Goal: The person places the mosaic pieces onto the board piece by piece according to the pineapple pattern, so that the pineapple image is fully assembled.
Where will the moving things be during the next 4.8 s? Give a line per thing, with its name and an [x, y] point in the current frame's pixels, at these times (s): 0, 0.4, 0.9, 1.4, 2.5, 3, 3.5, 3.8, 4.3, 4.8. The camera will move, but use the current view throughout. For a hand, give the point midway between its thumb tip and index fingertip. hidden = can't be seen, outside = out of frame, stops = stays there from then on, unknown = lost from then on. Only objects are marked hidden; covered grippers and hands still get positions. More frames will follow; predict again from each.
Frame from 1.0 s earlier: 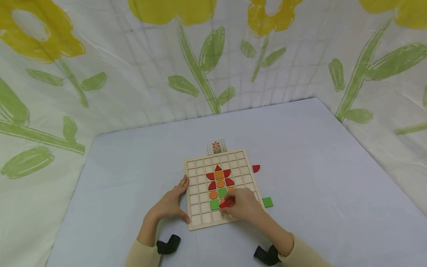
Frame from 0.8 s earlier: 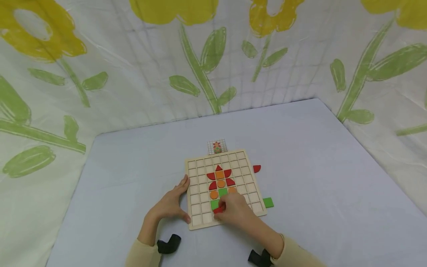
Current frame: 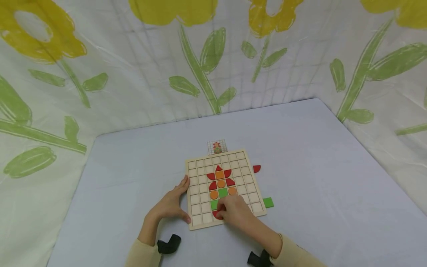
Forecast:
green square tile: [268, 202] [268, 202] [268, 202] [268, 198] [229, 213] stops
right hand: [214, 215] [228, 204] [262, 202] [263, 201] [225, 216] [224, 216] [226, 208] [249, 171] [253, 169] [256, 175]

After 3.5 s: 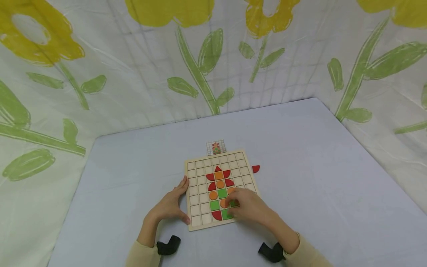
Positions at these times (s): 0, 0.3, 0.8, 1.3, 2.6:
right hand: [225, 209] [248, 171] [252, 169] [255, 175] unknown

